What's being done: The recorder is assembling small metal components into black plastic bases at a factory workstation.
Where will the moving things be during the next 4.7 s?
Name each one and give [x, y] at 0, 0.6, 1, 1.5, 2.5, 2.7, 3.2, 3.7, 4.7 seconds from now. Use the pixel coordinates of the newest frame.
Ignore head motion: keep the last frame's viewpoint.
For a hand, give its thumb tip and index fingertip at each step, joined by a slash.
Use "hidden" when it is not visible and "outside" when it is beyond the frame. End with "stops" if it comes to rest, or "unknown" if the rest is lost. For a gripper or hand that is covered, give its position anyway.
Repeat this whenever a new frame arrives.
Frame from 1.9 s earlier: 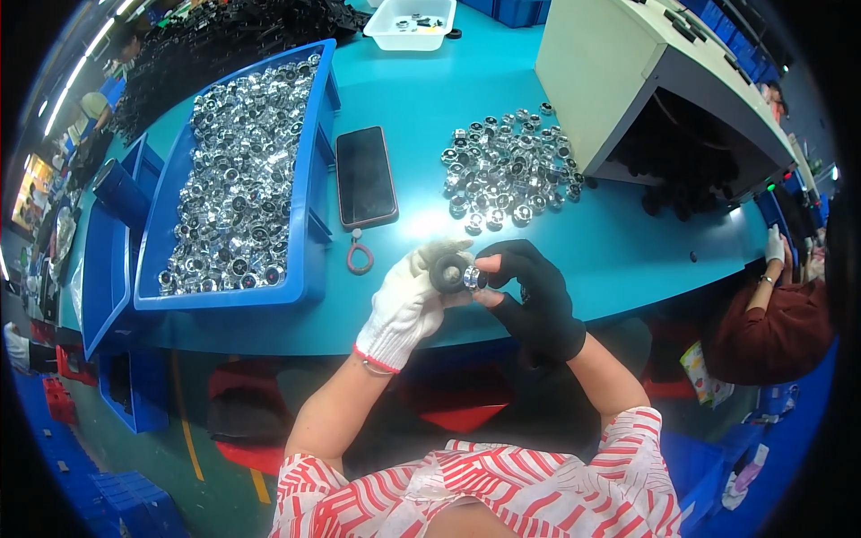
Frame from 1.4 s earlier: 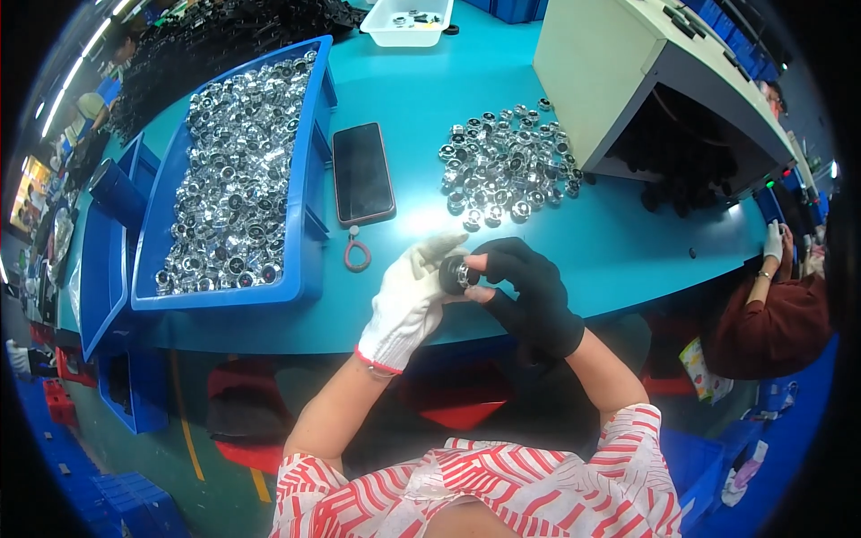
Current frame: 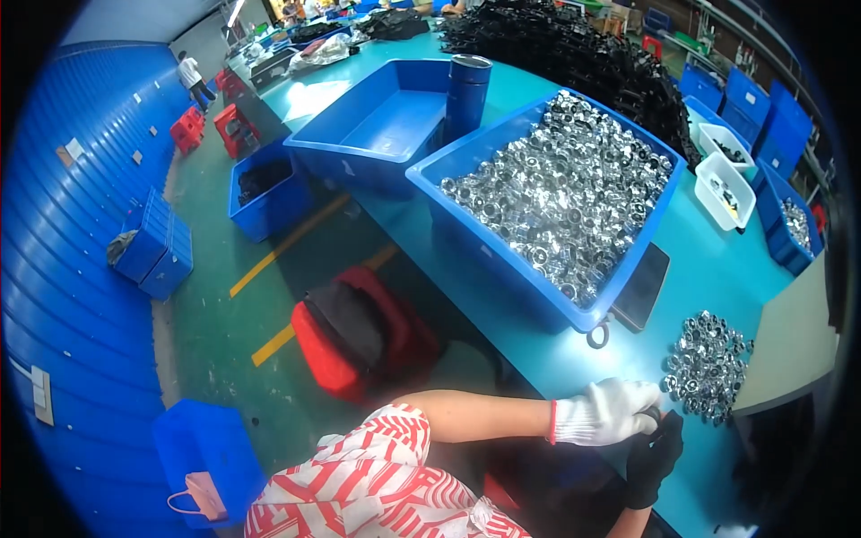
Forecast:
black plastic ring base: [658, 414] [657, 419] [659, 409] [654, 416] [648, 388] [649, 410] [647, 411] [649, 398] [633, 407]
chrome metal insert: hidden hidden hidden hidden [649, 391] hidden hidden hidden [633, 408]
left hand: [650, 425]/[659, 405] [651, 416]/[664, 402] [655, 409]/[666, 391] [652, 408]/[659, 400] [651, 398]/[664, 385] [652, 415]/[667, 406] [649, 418]/[658, 404] [651, 412]/[667, 397] [637, 417]/[651, 381]
right hand: [649, 421]/[658, 420] [659, 427]/[669, 412] [662, 422]/[673, 400] [651, 428]/[667, 404] [648, 412]/[669, 384] [643, 423]/[665, 398] [642, 423]/[661, 399] [633, 417]/[662, 400] [620, 416]/[650, 400]

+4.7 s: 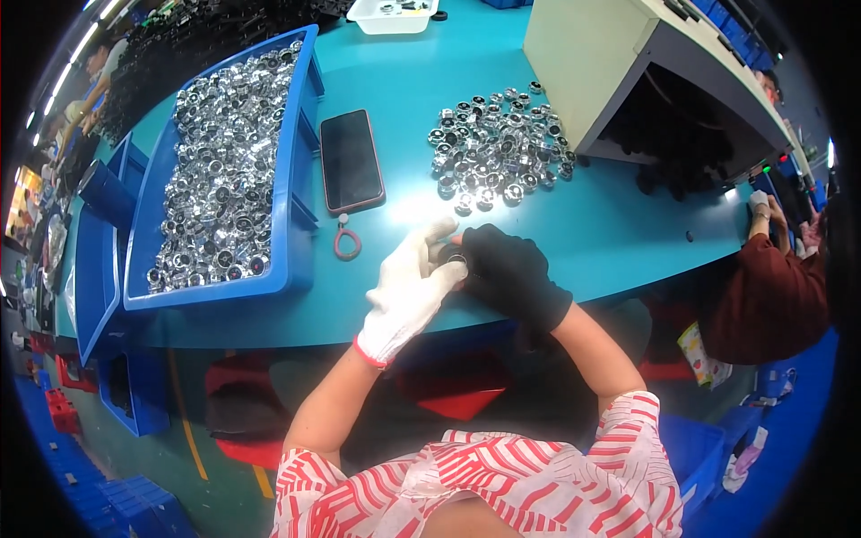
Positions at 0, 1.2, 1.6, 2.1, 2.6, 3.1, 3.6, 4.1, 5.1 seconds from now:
black plastic ring base: [455, 261] [460, 250] [451, 340] hidden hidden hidden hidden hidden hidden
black plastic ring base: hidden hidden hidden hidden [618, 189] [457, 242] [451, 245] [447, 252] [428, 242]
left hand: [464, 268]/[449, 222] [446, 252]/[452, 235] [423, 226]/[433, 213] [416, 223]/[423, 209] [430, 227]/[434, 214] [413, 237]/[430, 242] [421, 250]/[422, 234] [427, 252]/[429, 236] [410, 244]/[417, 226]
right hand: [455, 277]/[463, 239] [488, 226]/[476, 268] [463, 340]/[463, 343] [498, 365]/[493, 352] [614, 193]/[607, 183] [483, 221]/[454, 238] [457, 266]/[462, 219] [446, 282]/[454, 231] [496, 233]/[492, 213]

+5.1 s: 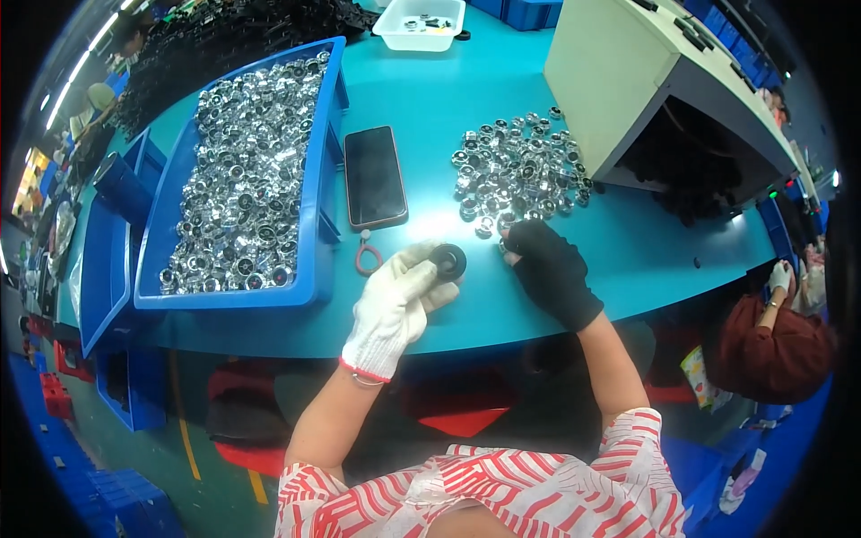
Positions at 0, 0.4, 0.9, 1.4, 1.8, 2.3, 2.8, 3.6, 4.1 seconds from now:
black plastic ring base: [448, 262] [454, 267] [455, 264] [485, 274] [495, 274] [512, 263] [475, 270] [487, 254] [492, 255]
chrome metal insert: [507, 243] [467, 272] [468, 267] [481, 268] hidden hidden hidden hidden hidden
left hand: [431, 263]/[438, 246] [440, 269]/[443, 251] [465, 279]/[454, 251] [486, 291]/[472, 246] [489, 284]/[480, 258] [499, 270]/[498, 257] [481, 277]/[475, 252] [489, 262]/[492, 245] [487, 263]/[483, 242]
right hand: [513, 256]/[510, 237] [481, 286]/[480, 259] [474, 284]/[481, 263] [490, 285]/[484, 256] [493, 277]/[497, 269] [499, 280]/[508, 255] [489, 283]/[479, 250] [501, 269]/[490, 235] [507, 262]/[491, 234]

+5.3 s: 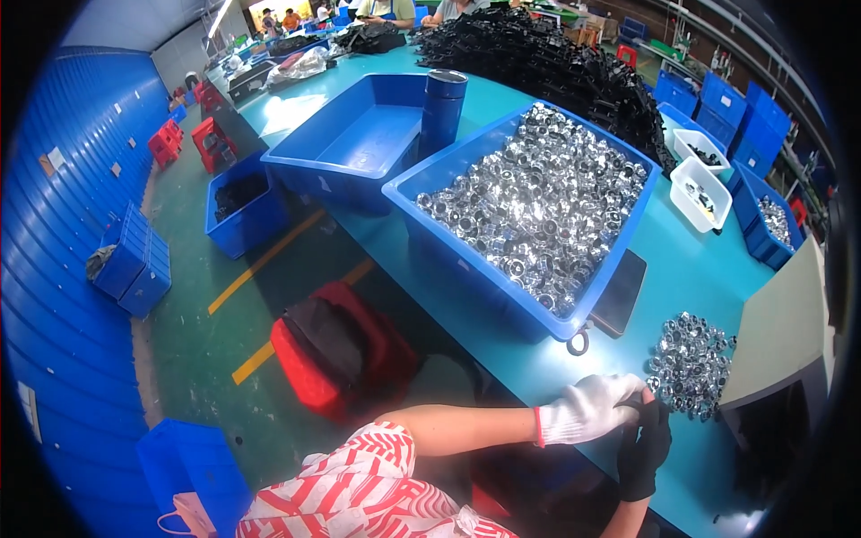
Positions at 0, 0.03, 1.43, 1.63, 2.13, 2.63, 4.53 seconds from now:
left hand: [638, 406]/[645, 394] [637, 408]/[644, 395] [625, 380]/[631, 375] [623, 389]/[627, 380] [626, 392]/[628, 379] [627, 405]/[633, 385] [628, 381]/[630, 374]
right hand: [635, 419]/[650, 387] [635, 419]/[649, 388] [617, 413]/[644, 381] [614, 422]/[638, 386] [625, 411]/[639, 396] [614, 421]/[643, 390] [680, 445]/[685, 439]

